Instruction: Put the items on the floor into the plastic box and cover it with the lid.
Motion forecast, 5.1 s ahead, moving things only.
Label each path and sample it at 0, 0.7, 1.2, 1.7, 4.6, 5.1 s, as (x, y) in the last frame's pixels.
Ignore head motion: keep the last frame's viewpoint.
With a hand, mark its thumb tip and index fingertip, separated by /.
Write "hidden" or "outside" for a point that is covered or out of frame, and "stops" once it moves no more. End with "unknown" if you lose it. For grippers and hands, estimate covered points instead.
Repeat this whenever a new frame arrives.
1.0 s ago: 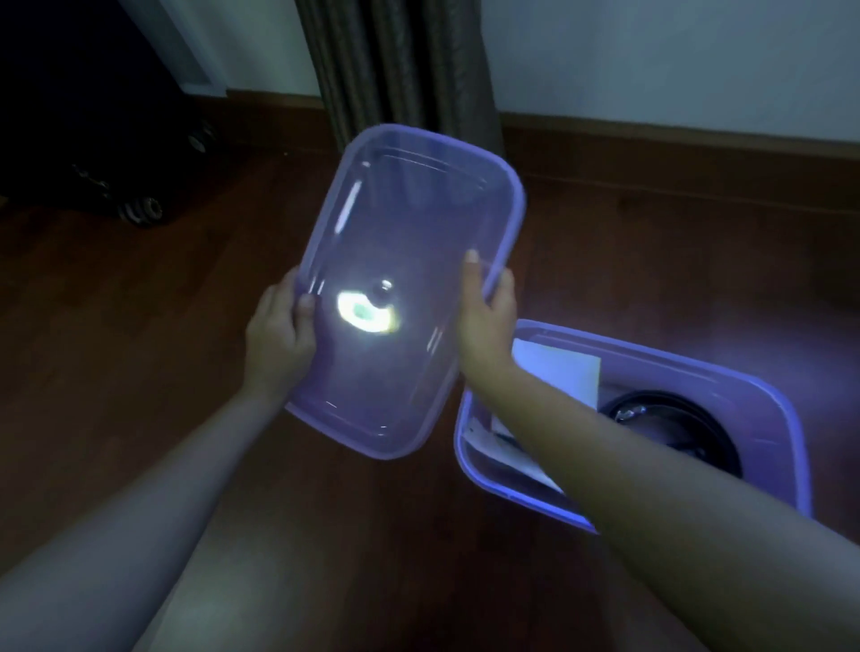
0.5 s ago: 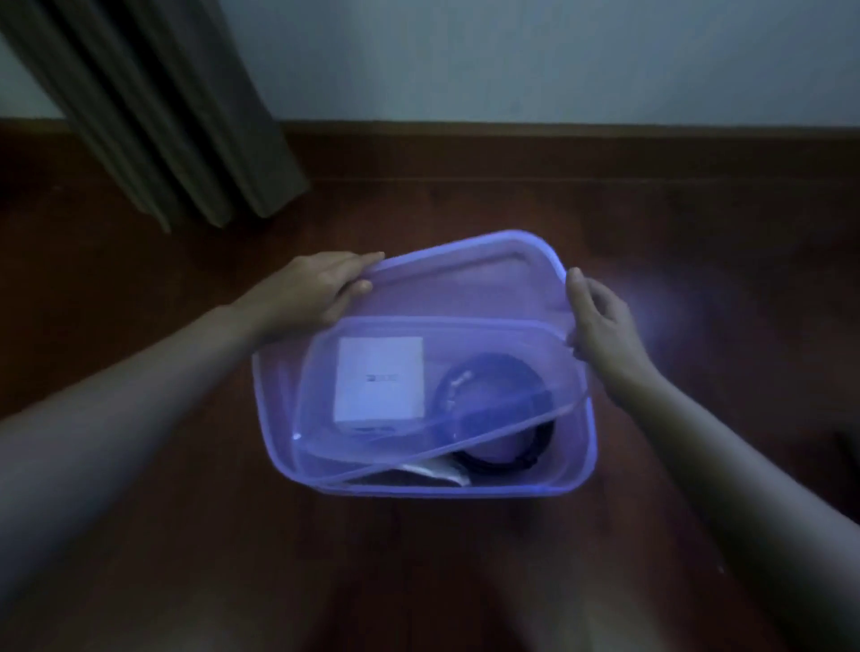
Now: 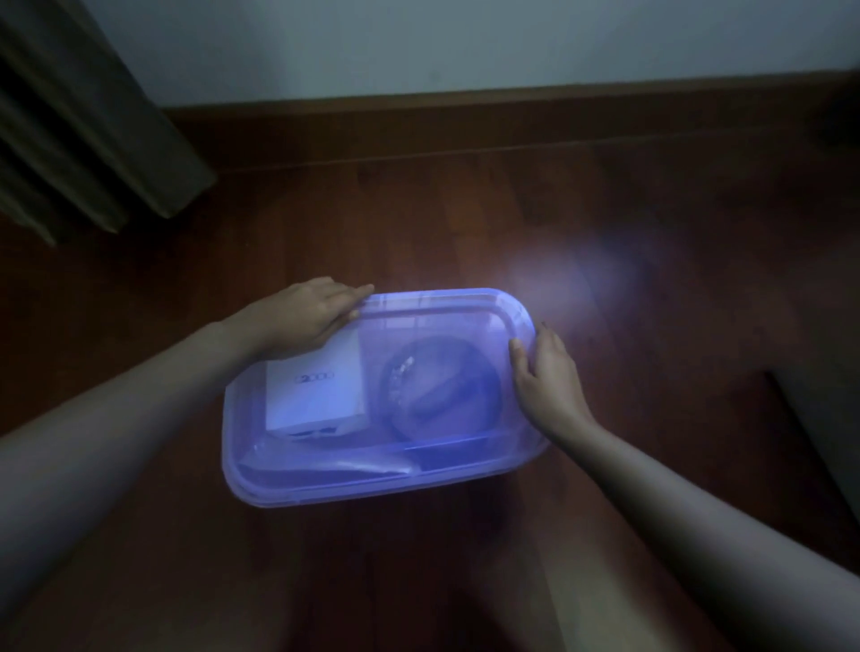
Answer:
translucent purple plastic lid: (387, 395) (377, 398) (381, 396) (386, 394) outside outside
translucent purple plastic box: (387, 406) (387, 406) (376, 404) (378, 406) outside outside
left hand: (350, 312)/(370, 284) (330, 317)/(329, 283) (270, 309)/(259, 342) (226, 347)/(275, 370) outside outside
right hand: (516, 343)/(530, 331) (503, 342)/(511, 326) (489, 336)/(512, 322) (496, 343)/(502, 355) outside outside

